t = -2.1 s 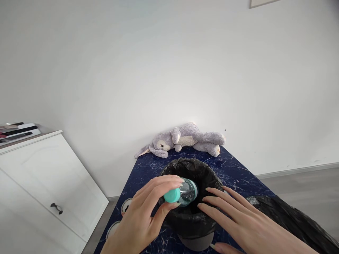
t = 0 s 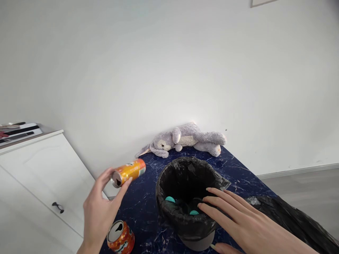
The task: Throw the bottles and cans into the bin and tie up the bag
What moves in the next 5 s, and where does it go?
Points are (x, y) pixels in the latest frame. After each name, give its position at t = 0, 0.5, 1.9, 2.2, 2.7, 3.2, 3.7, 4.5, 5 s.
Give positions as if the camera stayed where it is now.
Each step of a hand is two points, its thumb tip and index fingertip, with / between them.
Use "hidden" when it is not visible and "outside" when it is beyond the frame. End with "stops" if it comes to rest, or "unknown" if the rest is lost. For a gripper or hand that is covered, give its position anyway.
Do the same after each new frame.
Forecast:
orange soda can: (129, 172) (176, 183) stops
orange soda can: (121, 238) (121, 238) (122, 240) (116, 206) (164, 182) (190, 184) (192, 190) stops
black trash bag: (190, 202) (190, 202) (190, 202) (190, 202) (190, 202) (190, 202) (190, 202) (190, 203) (189, 193)
left hand: (129, 179)/(114, 169) (174, 191)/(161, 163) (126, 232)/(123, 214) (116, 202)/(104, 195) (160, 181)/(151, 165) (195, 188)/(188, 169) (152, 178)/(153, 177) (150, 188)/(150, 186) (156, 159)/(150, 155)

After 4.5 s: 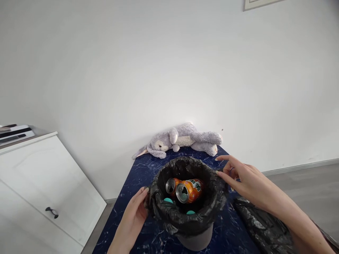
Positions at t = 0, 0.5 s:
black trash bag: (187, 204) (185, 195)
left hand: (147, 190)/(147, 188) (152, 160)/(146, 157)
right hand: (218, 170)/(215, 161) (223, 165)/(218, 157)

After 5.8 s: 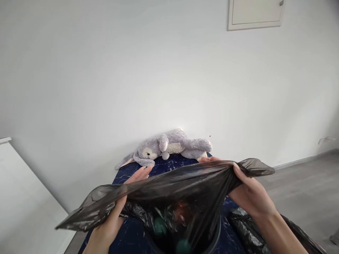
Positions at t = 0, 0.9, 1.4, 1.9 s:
black trash bag: (179, 205) (191, 223) (189, 221) (191, 215)
right hand: (231, 163)/(210, 159) (218, 223)/(209, 231) (214, 217)/(198, 214) (226, 195)/(198, 216)

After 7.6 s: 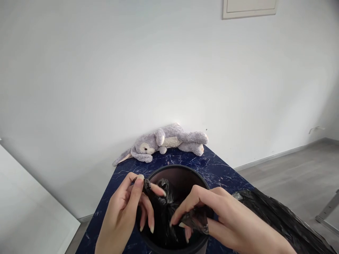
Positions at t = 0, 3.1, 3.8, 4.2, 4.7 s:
black trash bag: (168, 215) (227, 154) (216, 171) (217, 170) (219, 171)
small brown bin with dark rim: (173, 214) (168, 211) (157, 208) stops
left hand: (147, 174)/(152, 190) (140, 187)/(141, 170) (126, 192)/(130, 174) (124, 192)/(128, 174) (125, 190)/(127, 174)
right hand: (196, 215)/(188, 225) (247, 142)/(249, 141) (231, 159)/(227, 161) (237, 162)/(235, 164) (243, 148)/(256, 145)

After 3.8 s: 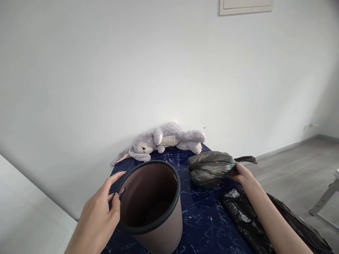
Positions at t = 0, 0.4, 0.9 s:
right hand: (228, 157)/(224, 159) (233, 160)/(232, 162) (239, 146)/(252, 143)

